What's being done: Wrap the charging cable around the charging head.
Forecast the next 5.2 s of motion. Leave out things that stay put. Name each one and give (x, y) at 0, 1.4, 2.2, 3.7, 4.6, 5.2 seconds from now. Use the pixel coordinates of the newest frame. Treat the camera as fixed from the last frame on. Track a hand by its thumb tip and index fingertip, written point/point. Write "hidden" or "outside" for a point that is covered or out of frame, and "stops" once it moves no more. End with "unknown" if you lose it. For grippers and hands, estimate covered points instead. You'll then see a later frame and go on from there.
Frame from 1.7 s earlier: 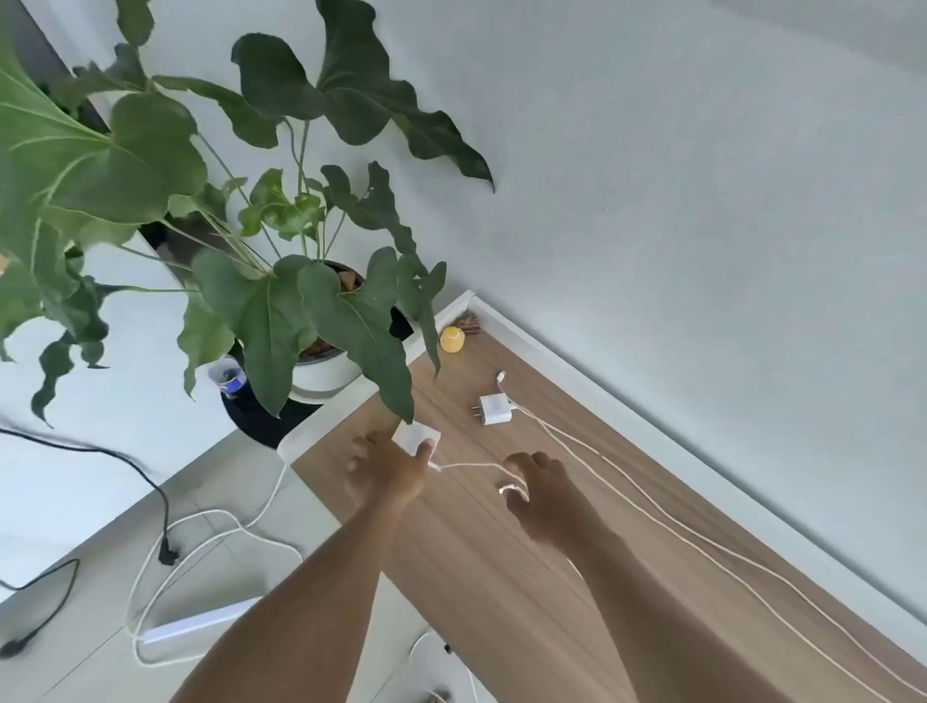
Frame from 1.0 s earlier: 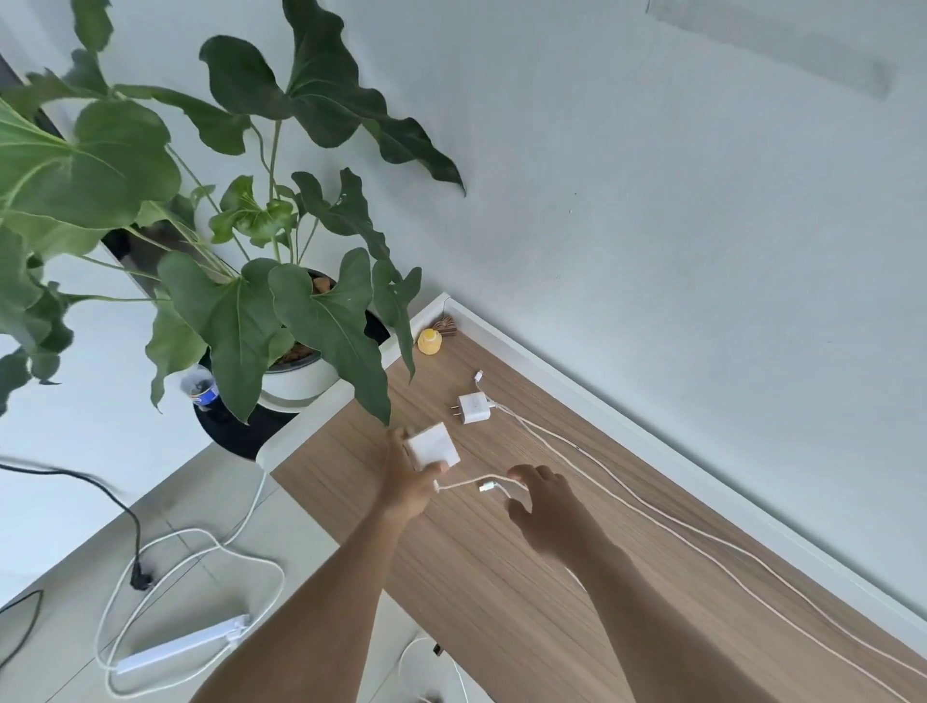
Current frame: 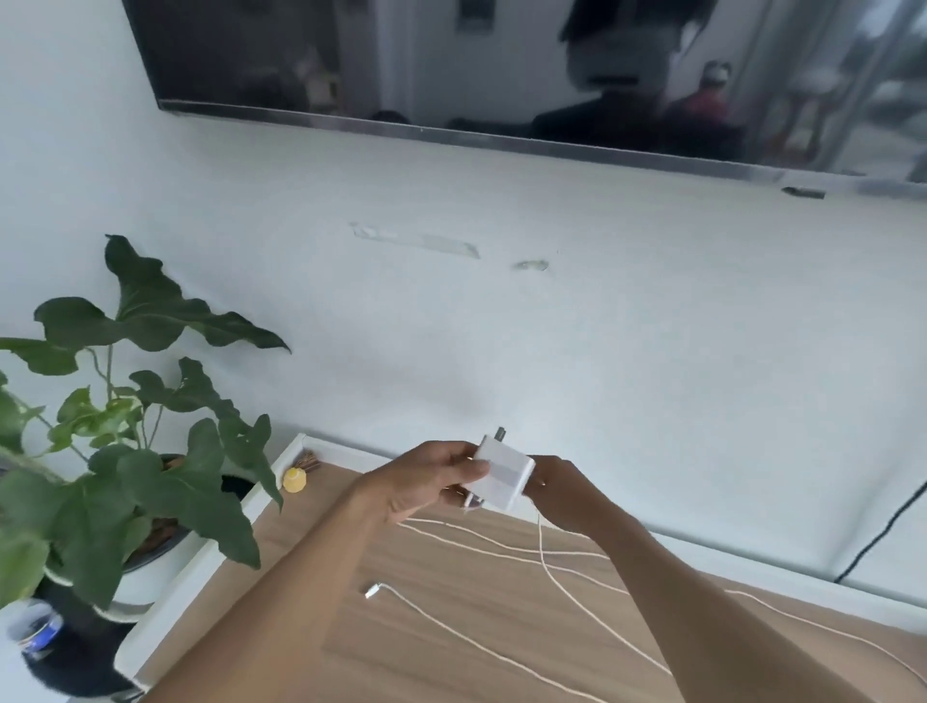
large white charging head: (498, 474) (463, 430) (488, 434) (466, 418) (501, 409) (513, 482)
white charging cable: (558, 586) (455, 448) (477, 460) (462, 440) (489, 433) (500, 480)
left hand: (484, 468)/(496, 470) (459, 418)/(460, 432) (477, 426)/(485, 430) (459, 406)/(468, 422) (492, 407)/(497, 413) (508, 477)/(514, 468)
right hand: (526, 483)/(506, 493) (474, 456)/(452, 434) (485, 473)/(492, 489) (483, 431)/(462, 429) (506, 448)/(507, 463) (538, 494)/(558, 502)

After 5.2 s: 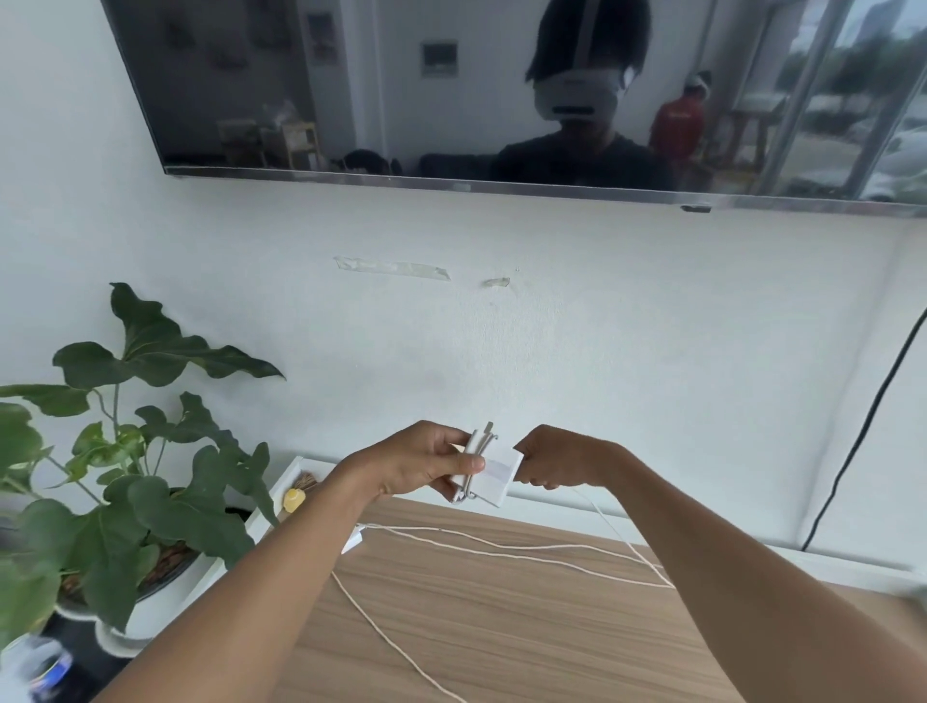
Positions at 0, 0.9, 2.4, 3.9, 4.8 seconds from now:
large white charging head: (490, 468) (464, 429) (457, 407) (429, 378) (449, 388)
white charging cable: (475, 462) (455, 424) (444, 406) (424, 382) (437, 389)
left hand: (484, 463)/(490, 457) (465, 422)/(458, 423) (449, 404)/(456, 403) (428, 366)/(430, 384) (445, 386)/(451, 389)
right hand: (513, 479)/(529, 481) (484, 402)/(480, 422) (471, 437)/(473, 450) (444, 400)/(432, 398) (459, 419)/(464, 442)

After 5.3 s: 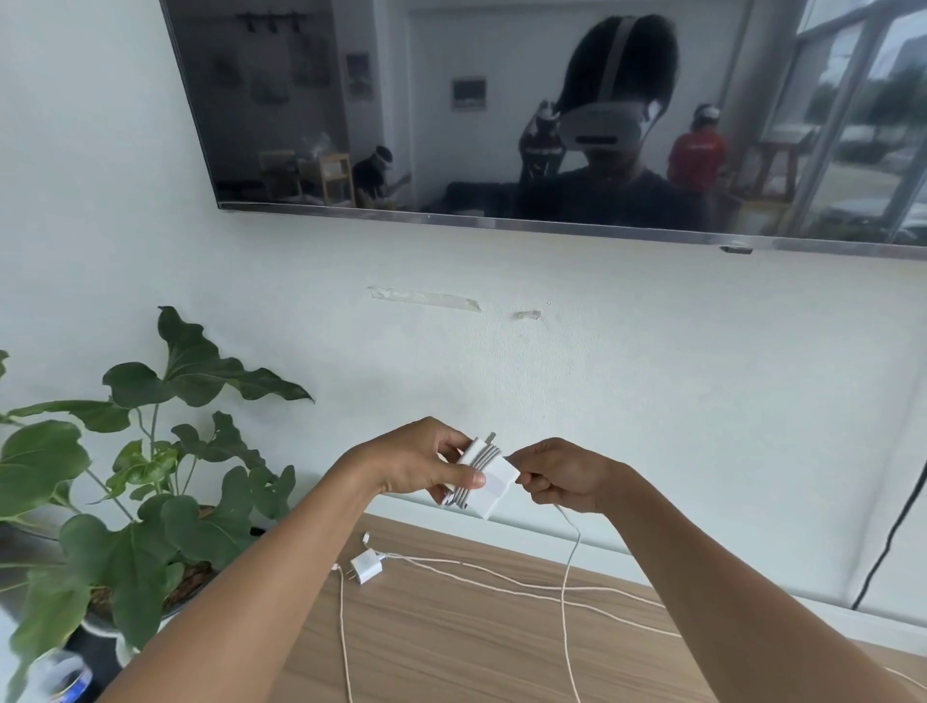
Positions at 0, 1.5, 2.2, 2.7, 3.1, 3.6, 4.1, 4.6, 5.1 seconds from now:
large white charging head: (484, 477) (465, 441) (467, 432) (470, 420) (484, 443) (474, 486) (469, 431) (457, 421) (458, 423)
white charging cable: (472, 475) (461, 439) (463, 436) (463, 421) (472, 442) (465, 485) (469, 431) (454, 422) (453, 424)
left hand: (481, 478)/(489, 467) (472, 434)/(462, 442) (473, 427)/(466, 436) (469, 414)/(472, 426) (479, 442)/(486, 438) (475, 487)/(479, 471) (473, 427)/(466, 434) (460, 407)/(461, 425) (463, 414)/(463, 425)
right hand: (509, 471)/(508, 480) (491, 424)/(472, 427) (484, 461)/(464, 433) (490, 453)/(492, 471) (500, 470)/(505, 487) (504, 459)/(505, 479) (495, 420)/(490, 436) (473, 443)/(457, 424) (491, 458)/(483, 464)

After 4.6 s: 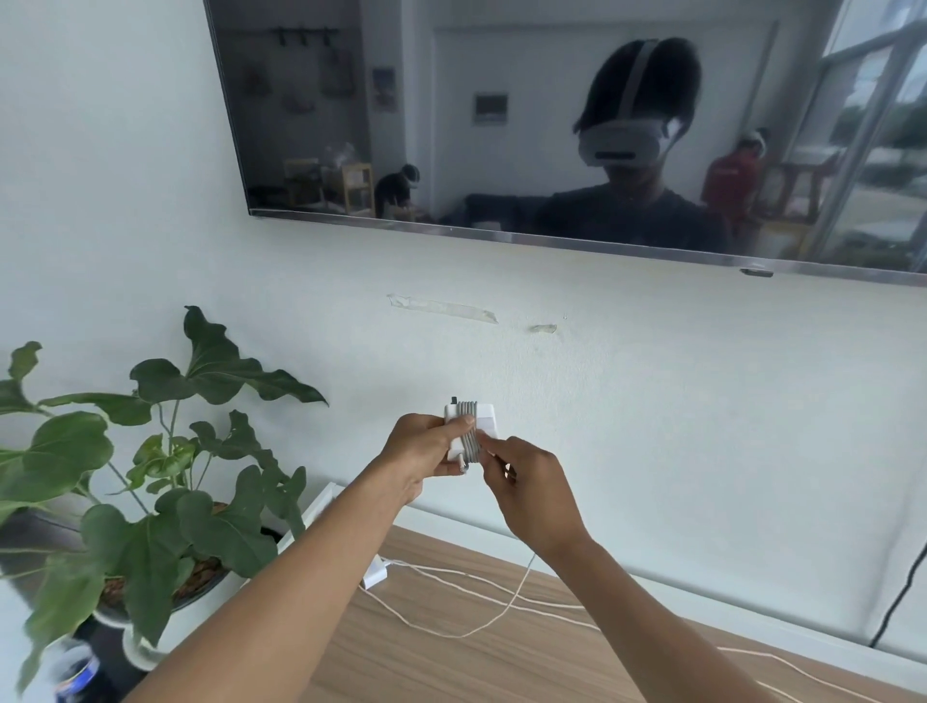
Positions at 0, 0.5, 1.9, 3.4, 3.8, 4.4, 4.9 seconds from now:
large white charging head: (471, 431) (471, 433) (496, 456) (484, 434) (495, 428) (506, 480) (494, 478)
white charging cable: (468, 432) (467, 434) (494, 458) (484, 435) (490, 430) (500, 480) (493, 482)
left hand: (474, 417)/(474, 435) (477, 424)/(476, 435) (504, 459)/(486, 452) (492, 425)/(487, 436) (499, 419)/(499, 429) (513, 482)/(515, 467) (504, 487)/(475, 479)
right hand: (486, 453)/(470, 434) (502, 469)/(495, 475) (534, 442)/(523, 451) (511, 467)/(492, 438) (513, 469)/(511, 481) (533, 477)/(537, 494) (525, 469)/(517, 482)

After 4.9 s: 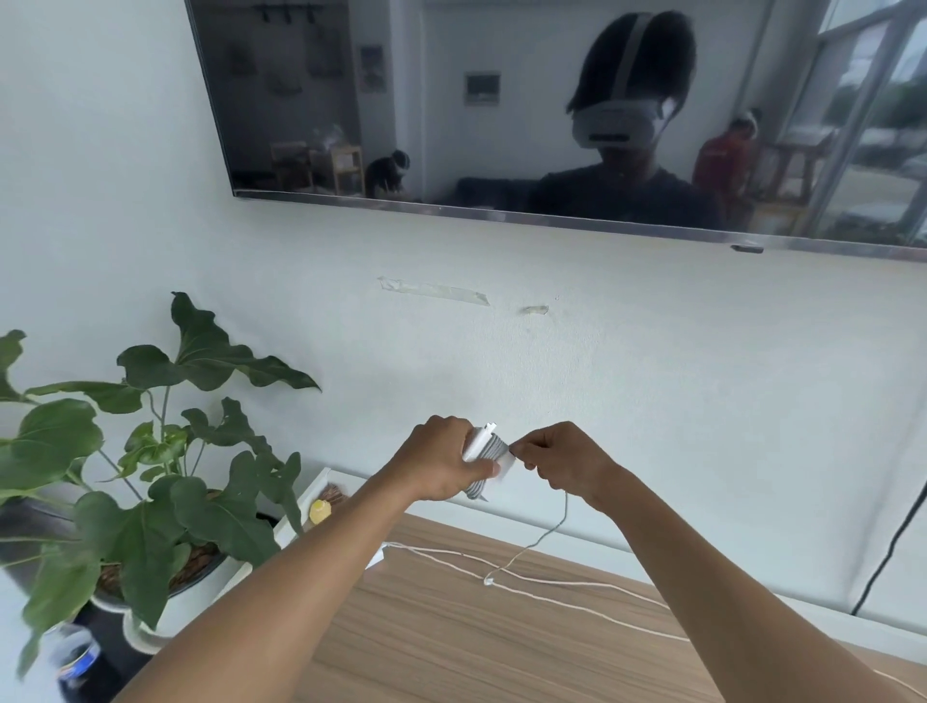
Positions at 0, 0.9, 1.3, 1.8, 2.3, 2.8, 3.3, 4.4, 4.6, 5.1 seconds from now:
large white charging head: (487, 458) (478, 431) (480, 432) (480, 432) (478, 413) (488, 423) (479, 422) (491, 505) (476, 477) (464, 440)
white charging cable: (485, 462) (478, 434) (481, 435) (482, 435) (476, 417) (488, 426) (478, 425) (491, 505) (478, 480) (468, 440)
left hand: (496, 467)/(467, 460) (490, 416)/(481, 436) (495, 418)/(487, 437) (497, 420)/(489, 439) (480, 397)/(485, 416) (495, 413)/(492, 420) (482, 412)/(485, 418) (504, 503)/(502, 494) (489, 475)/(473, 470) (470, 428)/(471, 445)
right hand: (517, 449)/(509, 462) (499, 447)/(491, 443) (502, 448)/(488, 438) (502, 449)/(485, 436) (507, 450)/(504, 463) (508, 475)/(507, 486) (500, 458)/(502, 472) (510, 468)/(527, 488) (500, 443)/(509, 460) (490, 447)/(492, 472)

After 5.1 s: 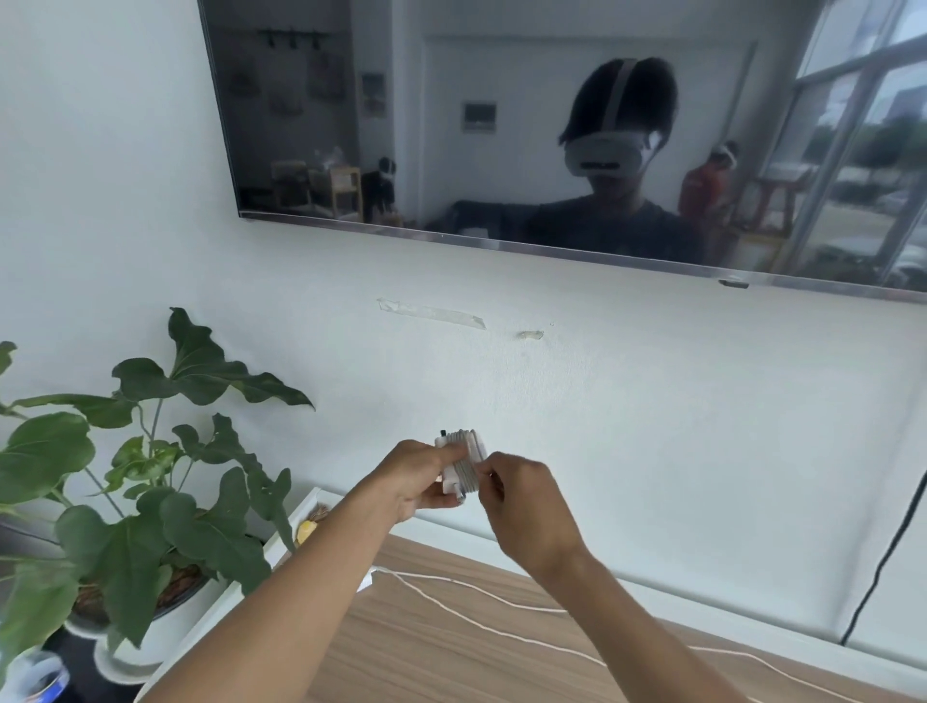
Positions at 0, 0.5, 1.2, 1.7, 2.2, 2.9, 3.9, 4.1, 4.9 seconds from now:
large white charging head: (461, 462) (468, 466) (497, 531) (491, 518) (506, 499) (502, 497) (481, 500) (483, 500) (468, 497)
white charging cable: (465, 462) (474, 466) (496, 532) (495, 521) (512, 499) (511, 495) (490, 498) (490, 498) (476, 493)
left hand: (467, 450)/(467, 467) (468, 454)/(471, 471) (498, 516)/(507, 517) (489, 500)/(490, 503) (502, 481)/(497, 485) (502, 490)/(489, 475) (479, 496)/(468, 476) (481, 495)/(485, 454) (466, 487)/(474, 458)
right hand: (486, 470)/(488, 495) (498, 504)/(493, 519) (536, 521)/(531, 539) (525, 486)/(519, 509) (537, 480)/(520, 484) (541, 484)/(523, 483) (513, 495)/(498, 490) (514, 494)/(496, 487) (491, 494)/(488, 486)

